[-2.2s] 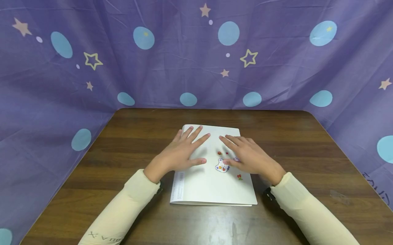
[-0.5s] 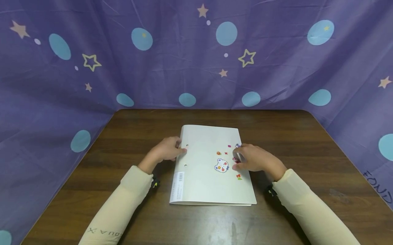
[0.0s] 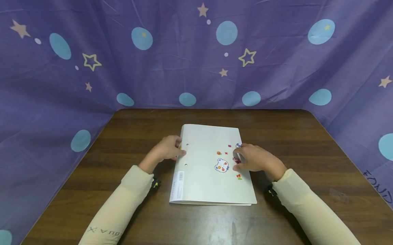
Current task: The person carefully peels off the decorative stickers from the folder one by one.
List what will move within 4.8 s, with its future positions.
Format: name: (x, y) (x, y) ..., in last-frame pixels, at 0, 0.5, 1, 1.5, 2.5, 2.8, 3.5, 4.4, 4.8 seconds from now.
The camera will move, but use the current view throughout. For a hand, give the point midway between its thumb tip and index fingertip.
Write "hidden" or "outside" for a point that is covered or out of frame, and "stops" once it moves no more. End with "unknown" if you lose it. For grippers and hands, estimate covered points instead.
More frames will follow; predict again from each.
left hand: (179, 146) (179, 145) (179, 141) (180, 140) stops
right hand: (230, 163) (230, 162) (231, 161) (231, 159) (217, 160) (216, 165) (218, 167) stops

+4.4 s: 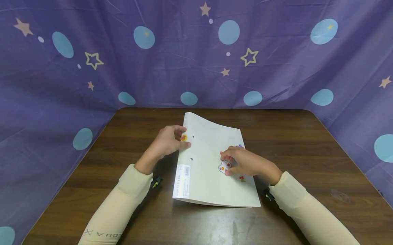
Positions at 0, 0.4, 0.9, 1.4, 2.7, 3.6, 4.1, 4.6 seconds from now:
large white cat sticker: (225, 167) (225, 168) (224, 167) (222, 167) (247, 141) (257, 145) (252, 148) hidden
right hand: (219, 168) (220, 169) (220, 172) (220, 169) (247, 142) (256, 148) (250, 150) (241, 155)

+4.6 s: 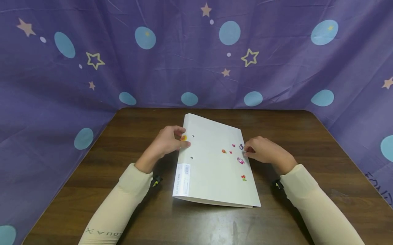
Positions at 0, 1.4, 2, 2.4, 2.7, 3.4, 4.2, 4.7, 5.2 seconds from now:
pink and purple cartoon sticker: (241, 161) (241, 161) (240, 162) (240, 162) (240, 161) (241, 163) (239, 160) (240, 159) (248, 156)
right hand: (241, 155) (236, 161) (235, 162) (235, 163) (236, 163) (235, 161) (236, 161) (238, 159) (246, 155)

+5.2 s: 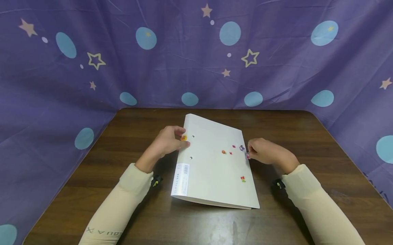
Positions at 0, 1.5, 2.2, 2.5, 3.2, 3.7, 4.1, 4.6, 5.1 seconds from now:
dark purple cartoon sticker: (242, 148) (242, 148) (241, 147) (241, 147) (242, 147) (247, 149) (252, 149) (254, 149) hidden
right hand: (246, 155) (246, 147) (237, 150) (238, 148) (241, 147) (247, 148) (253, 148) (254, 145) (239, 144)

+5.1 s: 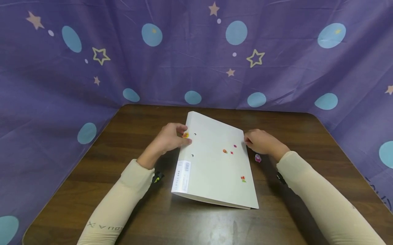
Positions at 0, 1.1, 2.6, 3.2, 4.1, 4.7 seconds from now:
small magenta sticker: (235, 146) (233, 146) (250, 140) (252, 142) hidden hidden
right hand: (242, 144) (230, 148) (248, 142) (250, 144) (236, 148) (229, 154)

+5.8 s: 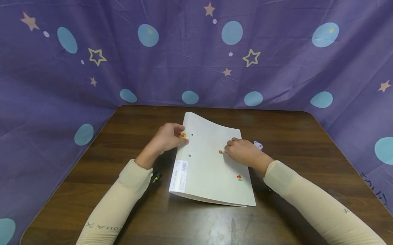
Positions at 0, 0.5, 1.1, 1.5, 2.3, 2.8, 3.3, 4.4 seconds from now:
right hand: (224, 152) (230, 147) (243, 143) (248, 145) (242, 143) (232, 146) (223, 149) (217, 154)

